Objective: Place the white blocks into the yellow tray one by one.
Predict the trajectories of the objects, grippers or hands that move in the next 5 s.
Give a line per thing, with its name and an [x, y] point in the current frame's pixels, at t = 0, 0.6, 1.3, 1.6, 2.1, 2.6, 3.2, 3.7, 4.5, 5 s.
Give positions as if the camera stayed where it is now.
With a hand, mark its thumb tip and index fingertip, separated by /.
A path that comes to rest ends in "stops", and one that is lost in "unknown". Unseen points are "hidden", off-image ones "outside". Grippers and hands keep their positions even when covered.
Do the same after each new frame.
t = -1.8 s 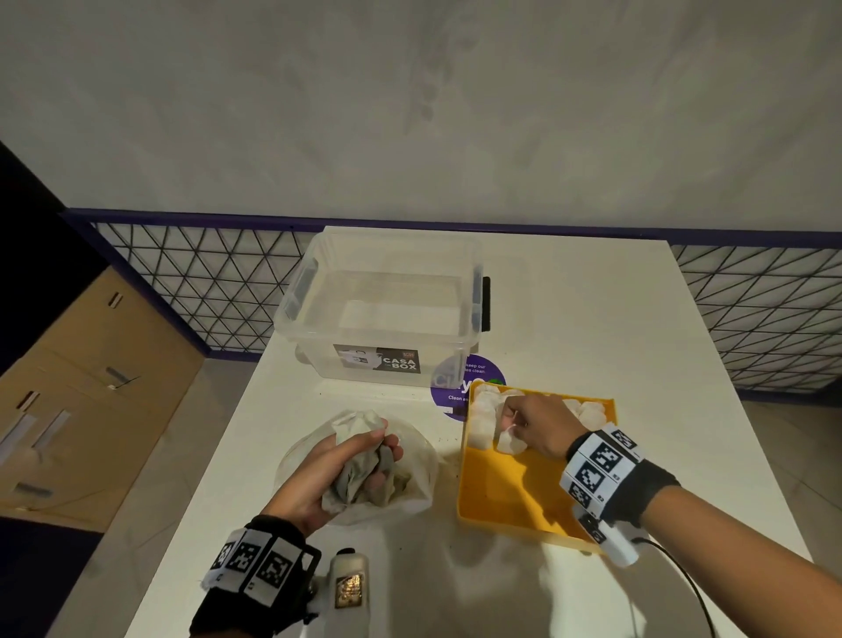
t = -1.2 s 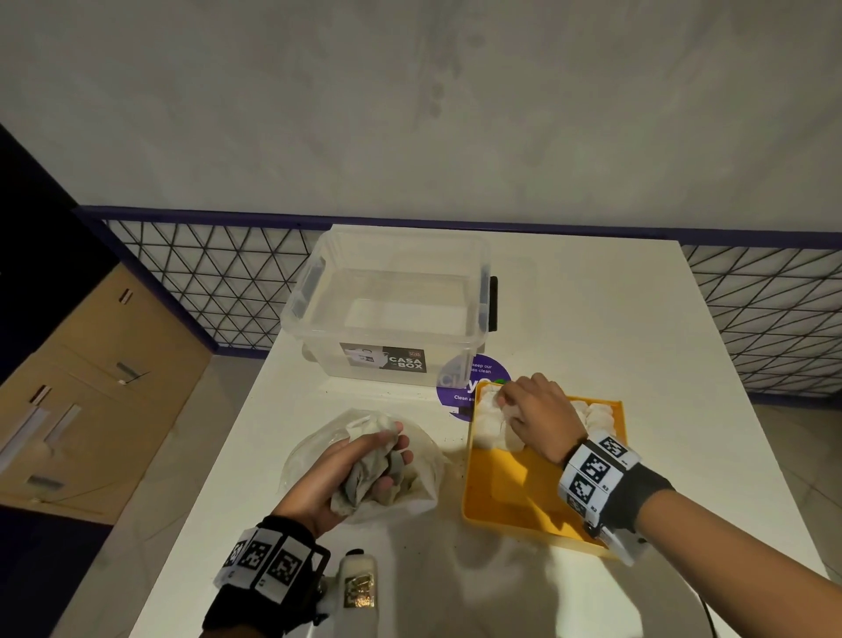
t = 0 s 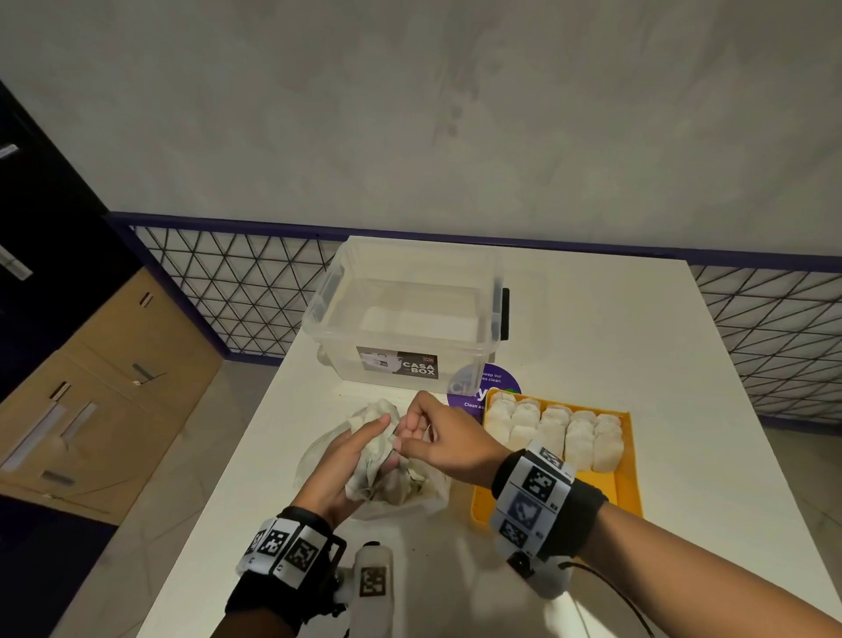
handful of white blocks: [374, 455] [377, 441] [375, 450] [375, 452] [366, 454] [376, 449] [388, 453] [408, 462] [413, 465] [389, 459]
white block: hidden hidden [409, 418] [407, 423] [422, 418] [556, 430] [546, 447] hidden hidden hidden
white block: hidden hidden hidden hidden hidden hidden hidden hidden [450, 426] [467, 421]
left hand: [391, 415]/[407, 427] [389, 405]/[406, 403] [402, 414]/[408, 410] [402, 423]/[406, 413] [380, 416]/[400, 430] [392, 412]/[410, 419] [407, 413]/[419, 421] [436, 422]/[439, 432] [442, 427]/[448, 426] [411, 423]/[420, 416]
right hand: [392, 439]/[404, 426] [400, 439]/[397, 413] [407, 402]/[401, 402] [408, 402]/[410, 396] [426, 404]/[427, 393] [572, 415]/[565, 410] [553, 427]/[548, 418] [480, 402]/[471, 384] [440, 425]/[427, 406] [473, 406]/[460, 400]

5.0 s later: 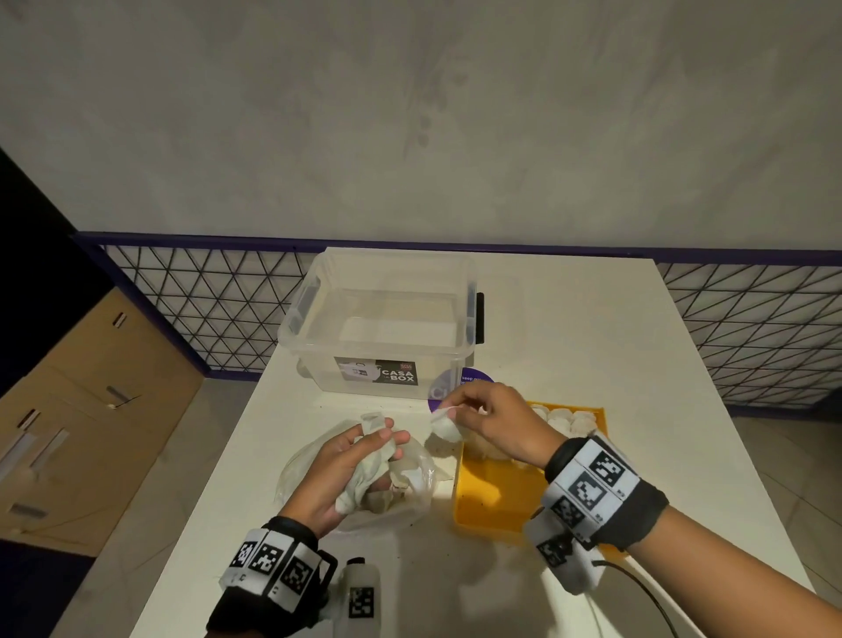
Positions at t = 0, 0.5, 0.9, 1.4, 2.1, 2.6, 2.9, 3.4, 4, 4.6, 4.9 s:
handful of white blocks: [368, 467] [382, 466] [390, 469] [402, 468] [399, 475] [398, 475] [403, 473] [404, 472] [405, 478] [394, 475] [401, 477]
white block: [445, 425] [568, 454] [557, 457] hidden hidden hidden [558, 453] [558, 453] [558, 453] hidden hidden
white block: hidden hidden hidden hidden [429, 413] [557, 437] [586, 467] [585, 458] [586, 448] stops
white block: hidden hidden hidden hidden hidden hidden hidden hidden hidden [437, 437] [446, 453]
left hand: [389, 430]/[398, 422] [402, 427]/[413, 423] [411, 428]/[420, 425] [423, 433]/[437, 427] [426, 441]/[436, 437] [423, 444]/[431, 434] [425, 443]/[434, 430] [425, 443]/[435, 428] [434, 443]/[446, 430] [424, 437]/[430, 435] [437, 443]/[433, 418]
right hand: [449, 409]/[437, 405] [578, 441]/[570, 440] [567, 434]/[561, 427] [482, 404]/[469, 391] [436, 394]/[432, 397] [557, 409]/[549, 407] [585, 452]/[575, 449] [603, 481]/[601, 455] [420, 436]/[417, 427] [453, 428]/[443, 416] [422, 427]/[420, 419]

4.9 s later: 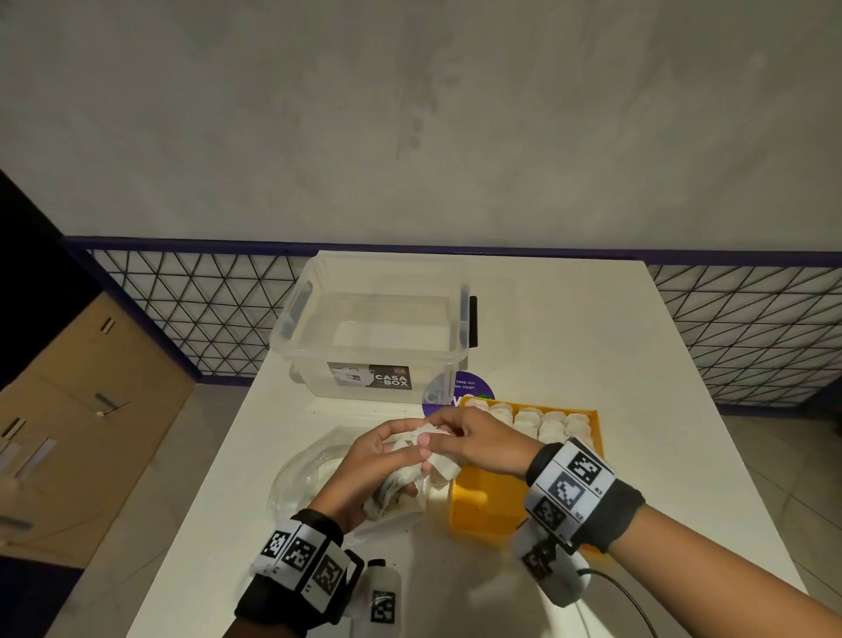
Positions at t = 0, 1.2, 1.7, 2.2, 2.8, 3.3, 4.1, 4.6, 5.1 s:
handful of white blocks: [395, 484] [379, 481] [388, 472] [386, 484] [384, 493] [374, 491] [380, 482] [388, 485] [377, 492]
white block: [441, 459] [471, 454] hidden hidden hidden [470, 453] stops
white block: hidden hidden [398, 454] [407, 439] [417, 439] [418, 425] [494, 459] hidden hidden
left hand: [431, 449]/[427, 424] [400, 433]/[404, 427] [379, 405]/[408, 417] [393, 414]/[425, 436] [416, 451]/[415, 461] [398, 442]/[408, 439] [388, 421]/[410, 434] [388, 410]/[420, 431] [397, 420]/[424, 434]
right hand: [416, 433]/[413, 425] [472, 432]/[463, 431] [435, 409]/[427, 396] [408, 434]/[407, 424] [405, 422]/[407, 422] [421, 415]/[419, 413] [502, 431]/[494, 425] [390, 483]/[387, 456] [416, 431]/[403, 427]

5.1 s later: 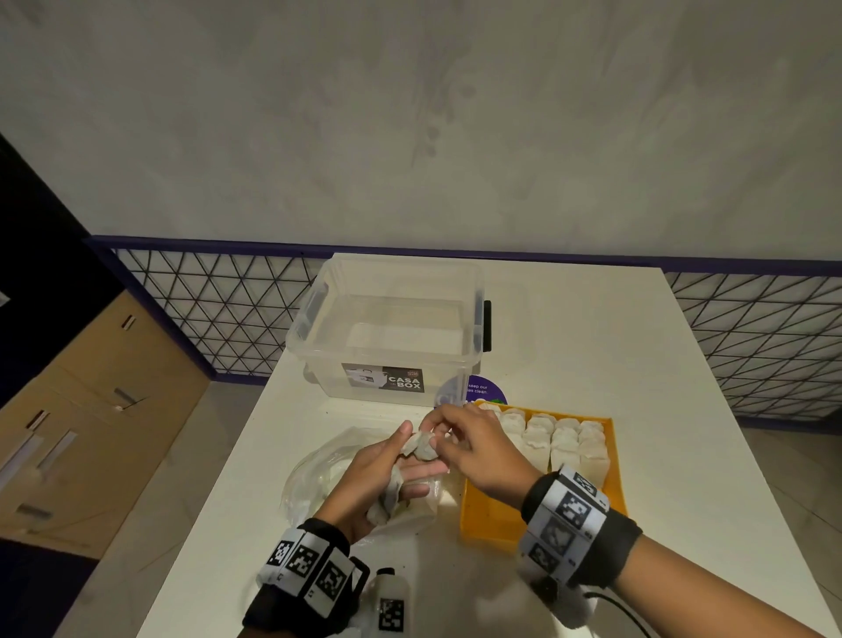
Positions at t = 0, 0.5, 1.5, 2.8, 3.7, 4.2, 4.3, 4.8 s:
white block: [422, 445] [424, 435] [533, 472] hidden [534, 464] stops
white block: hidden hidden [392, 480] [425, 439] [557, 489] [560, 478] stops
left hand: [410, 422]/[437, 436] [420, 433]/[432, 437] [398, 464]/[409, 427] [420, 443]/[430, 439] [383, 470]/[390, 461] [377, 494]/[366, 459] [398, 501]/[374, 453] [403, 493]/[394, 489]
right hand: [429, 433]/[417, 429] [417, 424]/[414, 414] [539, 455]/[534, 454] [436, 423]/[440, 418] [567, 459]/[560, 459] [447, 461]/[442, 436] [406, 489]/[402, 455] [421, 476]/[396, 429]

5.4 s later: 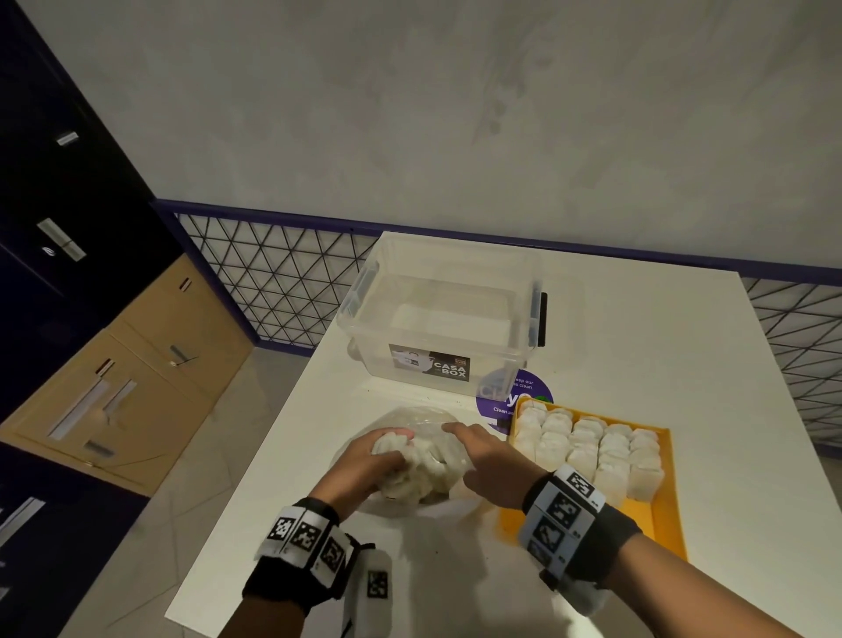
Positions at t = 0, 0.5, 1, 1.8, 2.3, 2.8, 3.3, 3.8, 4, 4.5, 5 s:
handful of white blocks: [410, 460] [395, 458] [408, 457] [414, 452] [436, 448] [445, 449] [449, 446] [462, 452] [458, 451] [438, 449] [436, 451]
white block: hidden [445, 446] [449, 440] [543, 404] [641, 500] [643, 494] hidden hidden hidden hidden hidden
white block: hidden hidden hidden hidden hidden hidden hidden [490, 456] [496, 451] [545, 429] [526, 470]
left hand: [412, 460]/[416, 440] [414, 452]/[408, 417] [432, 448]/[436, 438] [425, 463]/[428, 418] [450, 440]/[448, 413] [455, 440]/[462, 415] [461, 434]/[466, 410] [480, 443]/[486, 421] [479, 443]/[487, 423] [457, 440]/[458, 417] [445, 443]/[452, 417]
right hand: [469, 468]/[442, 422] [446, 452]/[432, 426] [456, 420]/[453, 413] [551, 394]/[542, 384] [651, 479]/[639, 474] [690, 510]/[678, 481] [636, 503]/[625, 474] [502, 444]/[491, 439] [514, 427]/[500, 421] [551, 419]/[543, 410] [530, 444]/[521, 444]

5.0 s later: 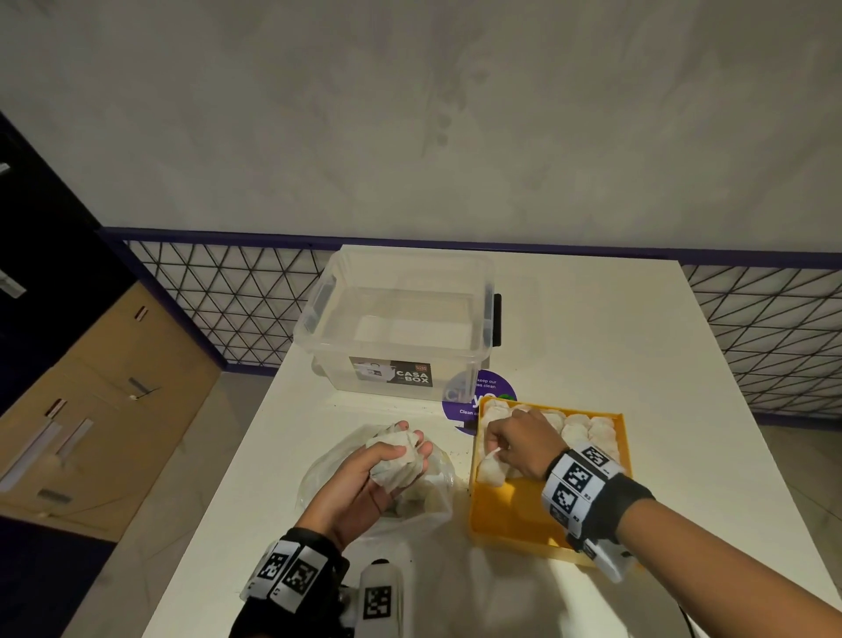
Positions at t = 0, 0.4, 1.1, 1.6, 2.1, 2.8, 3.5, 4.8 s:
white block: hidden hidden [416, 437] [441, 410] [511, 473] hidden hidden [516, 473]
white block: hidden hidden hidden hidden hidden hidden [426, 447] [544, 475]
left hand: [405, 450]/[411, 424] [415, 450]/[423, 426] [425, 447]/[434, 428] [419, 460]/[416, 432] [407, 448]/[416, 428] [415, 447]/[417, 418] [419, 444]/[429, 425] [422, 449]/[430, 430]
right hand: [494, 442]/[485, 444] [488, 430]/[480, 416] [430, 421]/[434, 421] [453, 393]/[449, 385] [515, 444]/[508, 443] [472, 446]/[461, 419] [436, 429]/[430, 421] [549, 440]/[544, 435]

